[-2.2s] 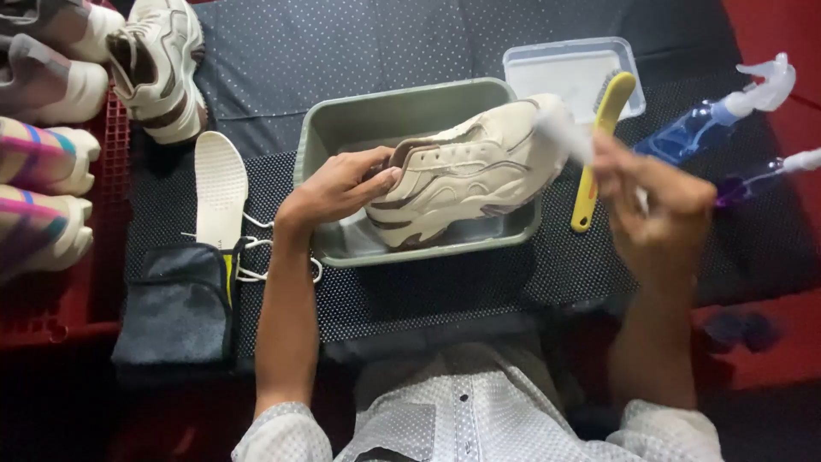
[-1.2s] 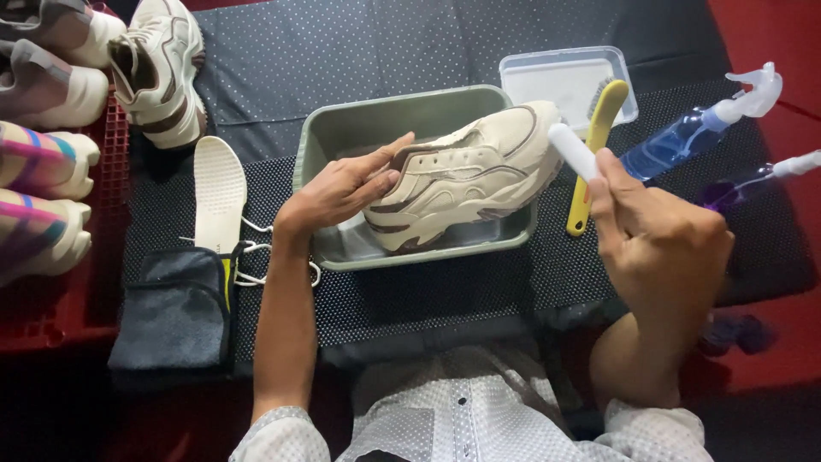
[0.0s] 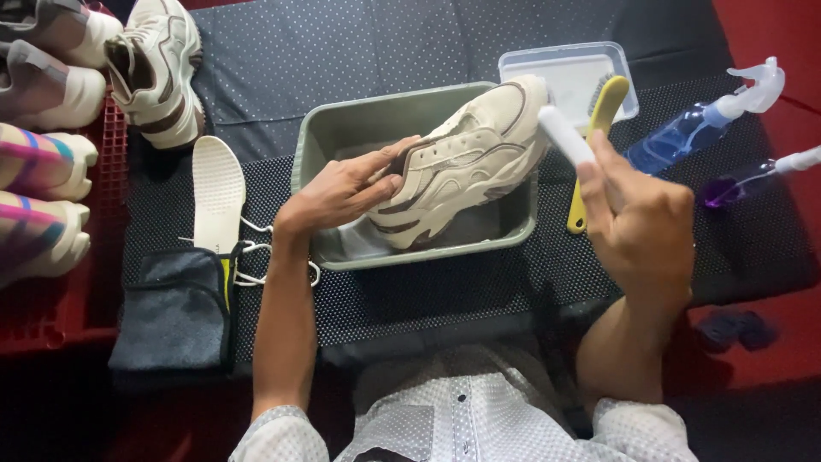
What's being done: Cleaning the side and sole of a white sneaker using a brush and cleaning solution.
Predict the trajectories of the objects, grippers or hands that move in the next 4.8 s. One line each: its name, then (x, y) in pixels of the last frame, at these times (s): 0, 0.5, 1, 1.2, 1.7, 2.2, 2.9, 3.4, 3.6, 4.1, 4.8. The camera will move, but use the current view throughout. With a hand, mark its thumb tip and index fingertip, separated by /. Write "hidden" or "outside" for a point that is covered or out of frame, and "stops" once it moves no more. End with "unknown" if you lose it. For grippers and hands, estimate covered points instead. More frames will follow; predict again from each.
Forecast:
white cleaning brush: (580, 157) (582, 133) (566, 117) (568, 114) (555, 159) (547, 166) (547, 166) (587, 125) (578, 156) (568, 152) (554, 160)
left hand: (398, 179)/(419, 137) (406, 190)/(424, 145) stops
right hand: (587, 166)/(593, 127) (584, 143)/(593, 109) (564, 114)/(560, 88) (571, 116)/(561, 91) (549, 175)/(550, 147) (541, 180)/(547, 156) (542, 179)/(543, 154) (577, 134)/(585, 116) (576, 160)/(578, 145) (560, 161)/(570, 147) (550, 172)/(555, 157)

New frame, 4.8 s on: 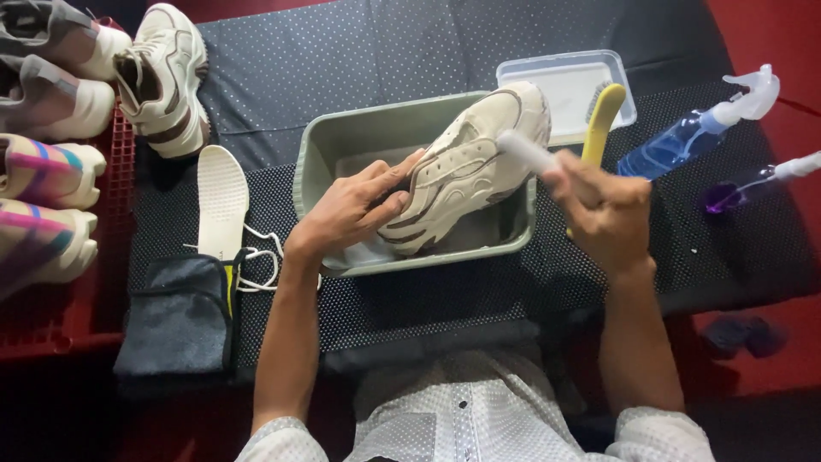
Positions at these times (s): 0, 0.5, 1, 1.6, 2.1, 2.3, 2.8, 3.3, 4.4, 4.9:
white cleaning brush: (549, 167) (565, 135) (564, 135) (550, 171) (572, 140) (547, 168) (565, 169) (554, 178) (555, 167) (544, 196)
right hand: (545, 179)/(550, 164) (556, 143)/(566, 134) (560, 139)/(565, 131) (542, 187)/(547, 175) (563, 145)/(570, 144) (537, 183)/(546, 175) (557, 175)/(558, 170) (550, 183)/(558, 195) (557, 172)/(550, 209) (538, 205)/(553, 226)

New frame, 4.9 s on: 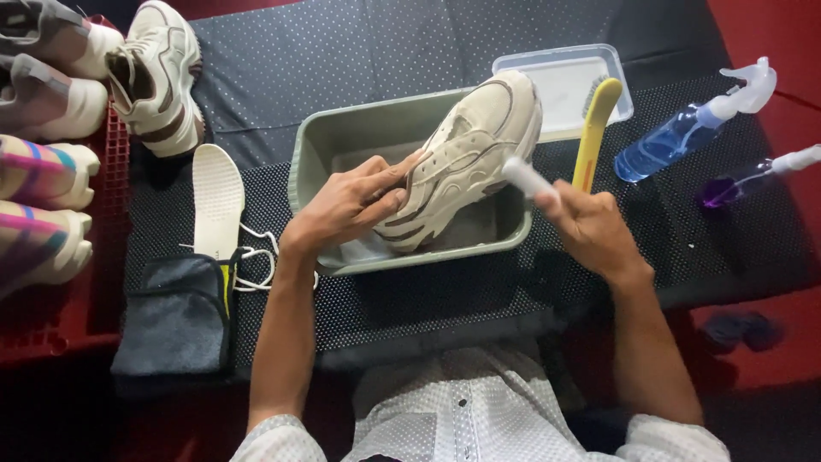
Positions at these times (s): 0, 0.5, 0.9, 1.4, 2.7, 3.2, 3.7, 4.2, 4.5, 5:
white cleaning brush: (541, 191) (555, 160) (542, 167) (539, 164) (581, 122) (572, 115) (576, 120) (587, 92) (579, 98) (593, 85)
right hand: (535, 200)/(551, 221) (551, 166)/(570, 198) (535, 174)/(566, 205) (523, 191)/(556, 215) (574, 123)/(586, 109) (561, 117)/(552, 109) (563, 117)/(568, 114) (601, 84)/(590, 105) (577, 98)/(575, 99) (589, 79)/(592, 68)

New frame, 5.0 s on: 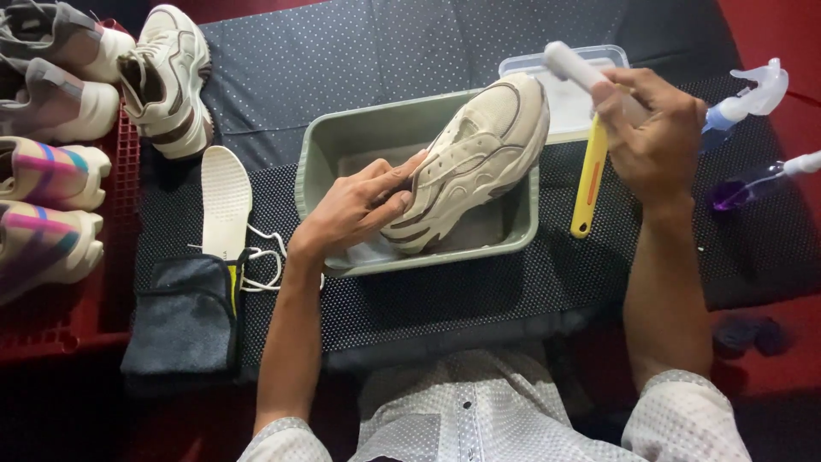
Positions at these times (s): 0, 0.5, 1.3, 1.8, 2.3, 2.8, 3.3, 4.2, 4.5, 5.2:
white cleaning brush: (600, 87) (601, 116) (575, 153) (593, 133) (582, 151) (593, 140) (595, 140) (531, 192) (580, 163) (520, 187)
right hand: (596, 81)/(600, 70) (612, 119)/(609, 98) (570, 157)/(572, 145) (587, 138)/(590, 114) (571, 156)/(576, 143) (592, 144)/(593, 129) (598, 144)/(594, 128) (538, 196)/(533, 181) (580, 167)/(583, 153) (526, 198)/(525, 183)

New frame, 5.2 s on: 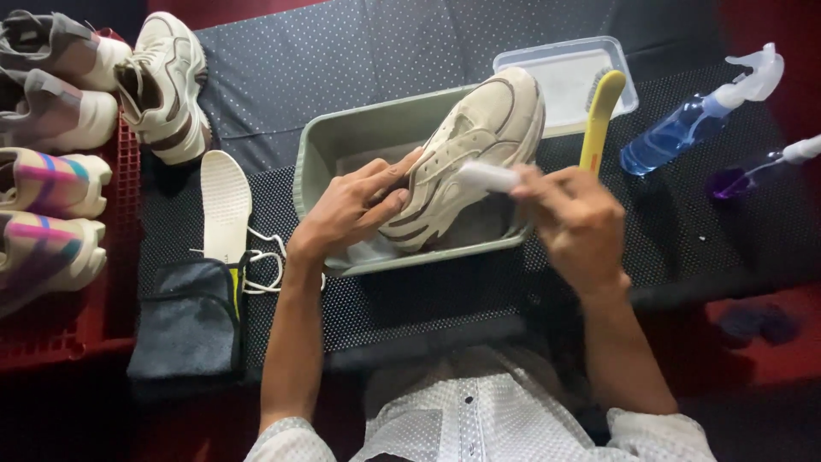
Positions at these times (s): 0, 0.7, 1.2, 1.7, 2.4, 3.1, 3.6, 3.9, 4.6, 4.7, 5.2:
white sneaker with brown trim: (463, 159) (460, 160) (462, 160) (462, 161) (462, 161) (455, 156) (448, 161) stops
white cleaning brush: (516, 184) (562, 167) (530, 192) (541, 180) (595, 130) (586, 113) (593, 110) (585, 132) (544, 156) (510, 186) (527, 183)
left hand: (405, 197)/(419, 152) (402, 196)/(419, 154) (405, 195)/(421, 151) (403, 197)/(420, 155) (403, 184)/(400, 144) (402, 201)/(385, 204) (396, 193)/(377, 206) (398, 184)/(388, 209) stops
right hand: (522, 194)/(521, 179) (566, 175)/(559, 175) (537, 200)/(533, 193) (545, 190)/(540, 182) (596, 137)/(612, 109) (588, 124)/(598, 90) (593, 129)/(607, 95) (594, 148)/(597, 123) (548, 167)/(549, 148) (516, 197)/(510, 180) (534, 198)/(528, 175)

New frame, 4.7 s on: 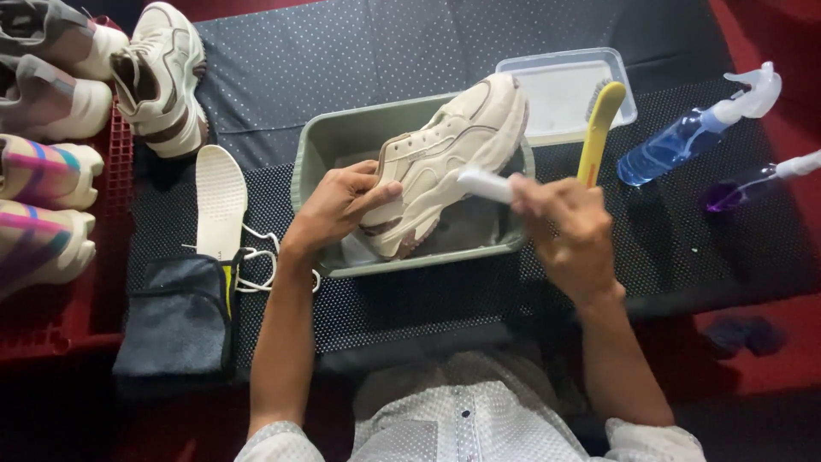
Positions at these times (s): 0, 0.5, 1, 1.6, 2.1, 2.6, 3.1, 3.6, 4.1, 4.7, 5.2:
white cleaning brush: (512, 193) (529, 190) (515, 201) (518, 207) (518, 204) (493, 214) (495, 205) (527, 186) (540, 182) (511, 190) (527, 187)
left hand: (401, 192)/(390, 213) (400, 191)/(392, 210) (399, 189)/(399, 199) (396, 190)/(393, 204) (399, 190)/(394, 202) (395, 190)/(391, 201) (394, 190)/(387, 204) (399, 187)/(371, 212) (398, 189)/(395, 204) (404, 194)/(386, 208) (397, 195)/(376, 209)
right hand: (517, 204)/(512, 186) (535, 205)/(529, 182) (522, 218)/(514, 201) (526, 217)/(517, 199) (529, 220)/(524, 210) (504, 220)/(494, 214) (510, 212)/(496, 201) (531, 190)/(531, 176) (544, 182)/(546, 170) (516, 194)/(510, 187) (529, 196)/(532, 187)

